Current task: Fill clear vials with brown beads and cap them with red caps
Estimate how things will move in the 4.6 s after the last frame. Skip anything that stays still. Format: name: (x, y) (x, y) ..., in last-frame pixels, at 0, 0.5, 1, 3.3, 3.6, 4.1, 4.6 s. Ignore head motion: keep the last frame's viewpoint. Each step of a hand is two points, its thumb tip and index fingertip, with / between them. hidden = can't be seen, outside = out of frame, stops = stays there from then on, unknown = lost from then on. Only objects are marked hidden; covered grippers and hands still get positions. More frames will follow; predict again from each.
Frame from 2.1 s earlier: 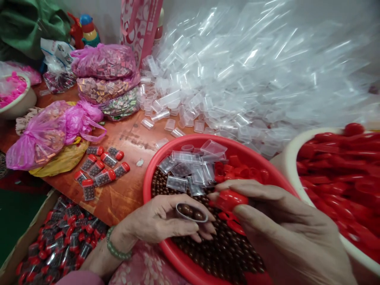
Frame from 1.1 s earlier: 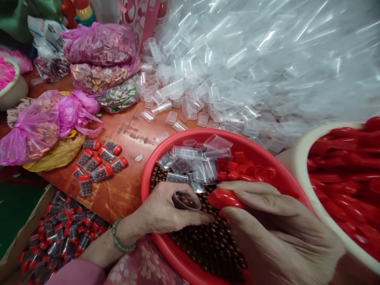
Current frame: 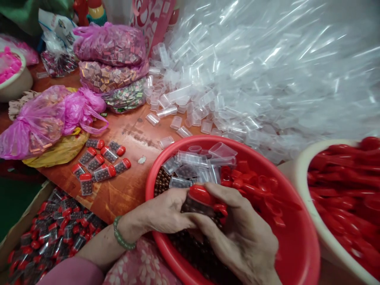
clear vial of brown beads: (197, 207) (197, 206) (196, 205) (167, 236) (107, 183) (116, 190) (124, 199)
red cap: (203, 196) (205, 196) (204, 195) hidden (114, 181) (129, 188) (129, 188)
clear vial of brown beads: (180, 183) (180, 183) (180, 183) (180, 183) (180, 183) (176, 185) (174, 188)
left hand: (231, 236)/(214, 224) (230, 220)/(213, 219) (225, 221)/(206, 220) (142, 213)/(153, 208) (110, 181)/(115, 191) (153, 189)/(159, 171) (159, 191)/(173, 178)
right hand: (195, 209)/(204, 191) (209, 199)/(211, 194) (208, 198)/(211, 193) (155, 229)/(149, 206) (178, 212)/(159, 190) (187, 190)/(178, 185) (172, 196)/(172, 187)

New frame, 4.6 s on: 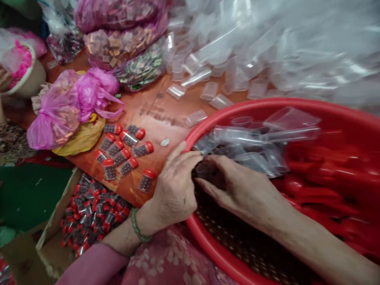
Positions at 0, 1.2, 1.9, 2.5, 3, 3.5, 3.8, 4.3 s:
clear vial of brown beads: (203, 171) (249, 213) (233, 191) (224, 190) (230, 201) (224, 192) (229, 186) (228, 176)
clear oval vial: hidden (236, 168) (223, 173) (243, 186) (316, 219) (308, 216) (297, 191) (232, 156)
left hand: (186, 176)/(204, 160) (236, 212)/(250, 191) (238, 204)/(249, 200) (252, 206)/(252, 198) (257, 218)/(248, 216) (251, 205)/(252, 198) (260, 202)/(255, 192) (243, 180)/(250, 173)
right hand: (201, 180)/(200, 170) (223, 193)/(224, 209) (239, 195)/(225, 191) (239, 181)/(240, 184) (271, 215)/(261, 206) (262, 217)/(279, 224) (268, 197)/(262, 193) (281, 175)/(266, 140)

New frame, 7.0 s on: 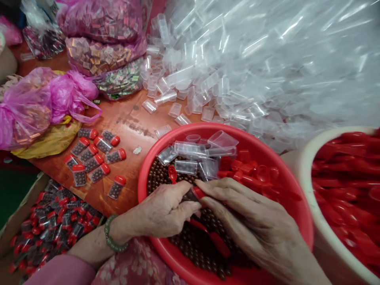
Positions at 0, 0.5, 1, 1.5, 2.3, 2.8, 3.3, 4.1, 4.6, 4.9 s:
clear vial of brown beads: (189, 196) (192, 197) (185, 188) (192, 193) (192, 193) (188, 199) (196, 220) (74, 192) stops
red cap: (198, 192) (200, 194) (199, 182) (200, 183) (194, 172) (199, 186) (202, 204) (63, 192) stops
clear vial of brown beads: hidden hidden hidden hidden hidden hidden hidden (158, 196) (165, 198) (171, 199)
left hand: (201, 204)/(200, 209) (205, 204)/(198, 208) (209, 190)/(209, 190) (200, 190)/(199, 198) (208, 192)/(211, 198) (189, 167)/(224, 201) (192, 183)/(212, 219) (157, 197)/(168, 180) (159, 193)/(172, 180) (159, 191)/(172, 175)
right hand: (206, 201)/(191, 189) (207, 204)/(193, 187) (214, 190)/(222, 175) (178, 200)/(193, 162) (180, 198)/(196, 171) (181, 210)/(195, 179) (182, 221)/(184, 192) (170, 203)/(161, 197) (186, 203)/(180, 205) (172, 202)/(163, 196)

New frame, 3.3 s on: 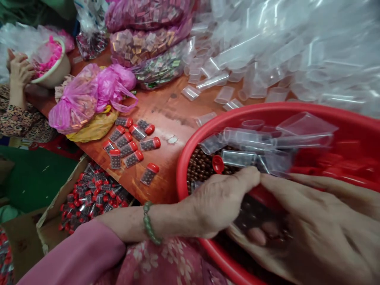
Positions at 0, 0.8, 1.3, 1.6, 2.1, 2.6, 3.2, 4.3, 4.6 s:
clear vial of brown beads: (252, 214) (110, 170) stops
red cap: (265, 196) (102, 169) stops
clear vial of brown beads: hidden (196, 185) (208, 186) (216, 186) (237, 186) (246, 183) (246, 181) (255, 177) (257, 167)
left hand: (251, 169)/(286, 211) (203, 176)/(219, 159) (202, 176)/(221, 164) (203, 175)/(221, 158) (232, 205)/(237, 157) (271, 202)/(267, 183) (267, 196)/(263, 188) (280, 190)/(283, 178) (293, 195)/(286, 160)
right hand: (234, 209)/(249, 167) (212, 194)/(199, 187) (234, 198)/(225, 199) (213, 195)/(202, 187) (233, 198)/(215, 179) (258, 198)/(269, 206) (275, 197)/(271, 187) (238, 180)/(222, 175) (335, 166)/(315, 130)

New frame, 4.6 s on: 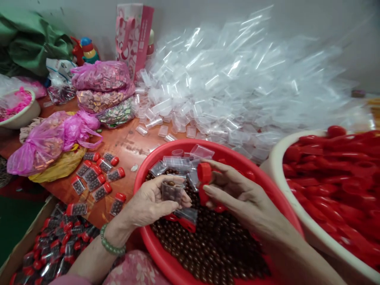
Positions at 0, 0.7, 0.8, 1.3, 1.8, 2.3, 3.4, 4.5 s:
clear vial of brown beads: (172, 191) (182, 201) (178, 200) (183, 209) (190, 208) stops
red cap: (205, 174) (225, 190) (222, 194) (222, 224) (222, 208) (214, 218) (204, 207) (200, 201)
left hand: (186, 207)/(185, 184) (216, 212)/(200, 202) (212, 212)/(197, 203) (215, 225)/(200, 218) (232, 236)/(206, 221) (230, 235)/(202, 228) (215, 230)/(196, 218) (223, 231)/(200, 215)
right hand: (204, 184)/(198, 163) (221, 192)/(219, 177) (228, 193)/(220, 183) (223, 232)/(225, 233) (223, 214)/(226, 210) (212, 227)/(207, 216) (207, 205)/(200, 200) (200, 205)/(200, 202)

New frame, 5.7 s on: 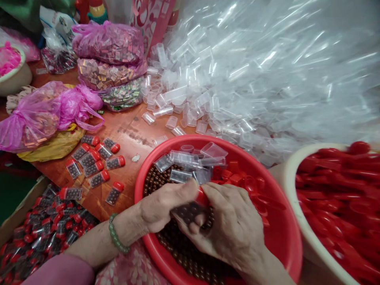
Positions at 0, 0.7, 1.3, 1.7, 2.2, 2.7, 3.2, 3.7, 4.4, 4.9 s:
clear vial of brown beads: (189, 211) (175, 216) (119, 189) (101, 181) stops
red cap: (202, 198) (188, 210) (127, 182) (108, 174) stops
clear vial of brown beads: hidden hidden (182, 206) (188, 208) (182, 191) (194, 207) (206, 223) (198, 216) (186, 204) (177, 209)
left hand: (200, 179)/(200, 215) (175, 190)/(173, 217) (135, 195)/(137, 181) (172, 224)/(172, 221) (182, 236)/(182, 236) (181, 234)/(179, 236) (170, 196)/(174, 197) (231, 251)/(224, 204) (189, 208)/(198, 201) (182, 218)/(183, 221)

